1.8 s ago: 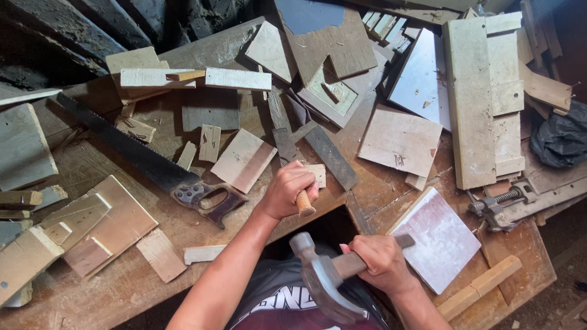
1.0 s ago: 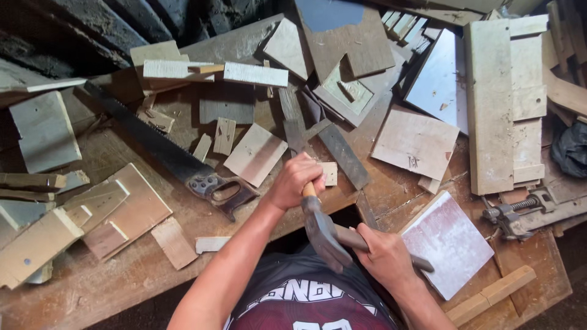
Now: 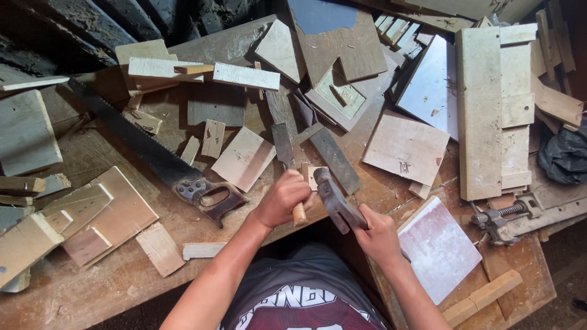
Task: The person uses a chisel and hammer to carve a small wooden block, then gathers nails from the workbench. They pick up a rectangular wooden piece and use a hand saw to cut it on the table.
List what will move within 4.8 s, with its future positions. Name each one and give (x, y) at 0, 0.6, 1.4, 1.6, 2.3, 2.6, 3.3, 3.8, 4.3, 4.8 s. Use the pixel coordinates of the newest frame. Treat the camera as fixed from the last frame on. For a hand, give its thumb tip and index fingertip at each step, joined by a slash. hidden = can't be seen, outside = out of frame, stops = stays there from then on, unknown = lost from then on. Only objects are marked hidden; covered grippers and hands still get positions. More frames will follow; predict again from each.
claw hammer: (349, 213) (346, 183) (343, 181) (344, 179) (362, 187) (341, 204) (353, 220) (378, 206) (390, 211) (344, 217)
wooden-handled chisel: (292, 179) (292, 189) (281, 160) (271, 138) (284, 155) (284, 153) (285, 159) (286, 173) (284, 145) (295, 153)
left hand: (313, 199)/(301, 200) (310, 214)/(304, 210) (302, 144)/(290, 161) (294, 120)/(278, 138) (300, 136)/(287, 148) (303, 137)/(289, 149) (308, 152)/(293, 159) (306, 178)/(295, 181) (298, 129)/(284, 147) (315, 147)/(301, 154)
right hand: (356, 223)/(357, 217) (336, 190)/(347, 200) (337, 191)/(347, 198) (338, 190)/(346, 195) (353, 202)/(354, 199) (351, 219)/(353, 213) (354, 239)/(352, 211) (366, 228)/(364, 229) (372, 225)/(373, 218) (353, 231)/(365, 225)

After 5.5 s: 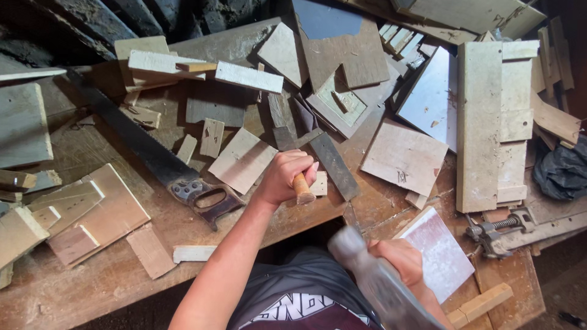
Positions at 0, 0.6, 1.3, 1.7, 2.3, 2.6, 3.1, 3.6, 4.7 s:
claw hammer: (381, 280) (342, 216) (354, 256) (348, 235) (369, 281) (349, 259) (356, 258) (350, 208) (302, 151)
wooden-handled chisel: (296, 172) (297, 170) (292, 169) (290, 167) (293, 171) (293, 169) (291, 170) (292, 179) (262, 200)
left hand: (314, 169)/(300, 172) (316, 185)/(310, 179) (312, 167)/(296, 172) (311, 166)/(296, 171) (312, 166)/(297, 172) (312, 167)/(296, 171) (310, 164)/(296, 171) (308, 185)/(297, 181) (276, 225)/(281, 216)
right hand: (362, 267)/(373, 260) (353, 235)/(359, 230) (363, 248)/(369, 246) (354, 239)/(366, 239) (356, 236)/(374, 249) (345, 232)/(365, 241) (348, 225)/(367, 236) (359, 222)/(364, 216) (291, 168)/(302, 160)

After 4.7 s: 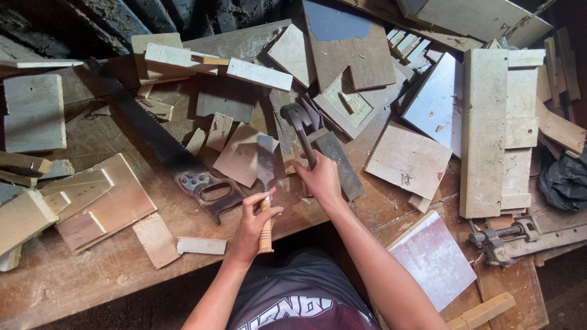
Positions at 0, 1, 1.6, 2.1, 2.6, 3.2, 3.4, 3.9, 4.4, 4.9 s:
claw hammer: (306, 147) (340, 187) (329, 187) (327, 184) (351, 169) (384, 166) (383, 165) (360, 174) stops
wooden-handled chisel: (265, 192) (260, 189) (263, 184) (274, 177) (276, 160) (276, 160) (279, 161) (265, 158) stops
narrow wooden strip: (284, 136) (312, 172) (297, 170) (295, 164) (301, 150) stops
left hand: (277, 219)/(282, 210) (279, 207)/(274, 200) (285, 201)/(286, 193) (295, 196)/(297, 187) (290, 184)/(291, 177) (275, 191)/(292, 165) (273, 189)/(289, 165) (235, 212)/(222, 192) (140, 254)/(159, 256) (73, 260)/(75, 267)
right hand: (294, 164)/(305, 158) (326, 208)/(331, 200) (320, 206)/(320, 200) (314, 196)/(312, 196) (341, 182)/(350, 172) (376, 171)/(390, 165) (371, 173)/(390, 169) (306, 178)/(308, 167) (200, 228)/(202, 226) (130, 228)/(97, 192)

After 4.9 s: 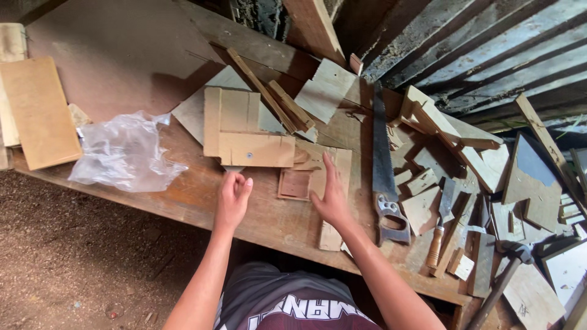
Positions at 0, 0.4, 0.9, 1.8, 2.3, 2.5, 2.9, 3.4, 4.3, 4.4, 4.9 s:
notched L-shaped board with screw: (240, 131) (248, 128) (296, 144) (315, 184) (355, 189) (355, 207) (366, 217) (446, 235) (471, 248) stops
left hand: (252, 180)/(243, 185) (231, 151)/(210, 133) (249, 153)/(241, 135) (293, 165)/(294, 156) (338, 219)/(368, 233) (339, 235)/(367, 241) (338, 203)/(338, 192) (399, 231)/(396, 245) (370, 240)/(373, 233) (363, 237)/(363, 234) (318, 227)/(329, 233)
right hand: (311, 192)/(327, 154) (282, 164)/(280, 132) (333, 147)/(339, 132) (372, 162)/(366, 169) (431, 225)/(419, 205) (394, 231)/(388, 216) (402, 257)/(411, 244) (459, 291)/(468, 290) (458, 267)/(461, 256) (422, 262)/(434, 237) (393, 234)/(414, 204)

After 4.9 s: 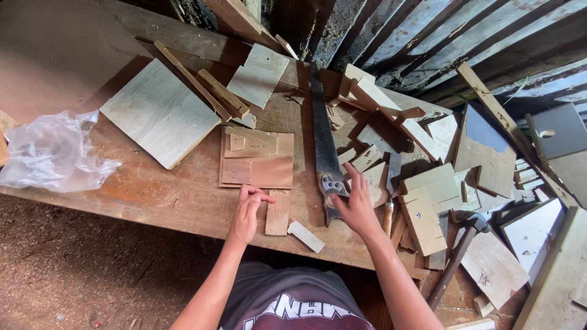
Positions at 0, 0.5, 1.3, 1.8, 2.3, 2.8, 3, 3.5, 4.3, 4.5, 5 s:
left hand: (256, 197)/(271, 202) (284, 192)/(289, 182) (376, 240)/(384, 237) (402, 268)/(407, 266) (447, 309)/(453, 307) outside outside outside outside outside outside
right hand: (333, 196)/(348, 164) (368, 219)/(382, 210) (408, 279)/(429, 272) (415, 279)/(434, 274) (447, 313)/(465, 312) outside outside outside outside outside outside

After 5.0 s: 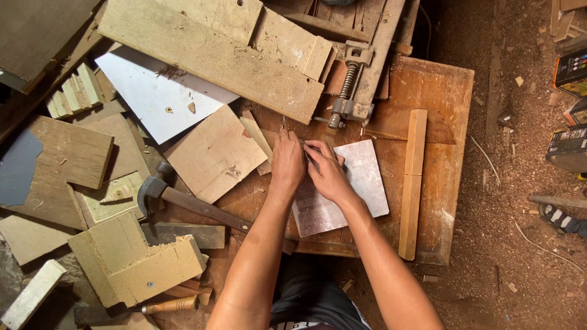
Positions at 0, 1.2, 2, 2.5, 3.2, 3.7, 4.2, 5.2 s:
long wooden panel with battens: (225, 53) (225, 53) (216, 45) (223, 39) (229, 25) (216, 38) (209, 43) (202, 39)
small nail: (307, 158) (270, 170) (269, 127) (264, 141) (227, 127) (238, 161) (232, 148) (206, 112)
left hand: (297, 151)/(291, 135) (266, 171)/(266, 168) (273, 122)/(273, 124) (264, 141)/(267, 143) (225, 127)/(228, 127) (236, 160)/(240, 156) (229, 148)/(236, 147) (202, 115)/(207, 106)
right hand: (310, 164)/(305, 146) (270, 178)/(276, 172) (288, 120)/(292, 91) (291, 90)/(317, 70) (314, 42)/(323, 14) (305, 93)/(324, 63) (275, 129)/(303, 79) (264, 119)/(258, 53)

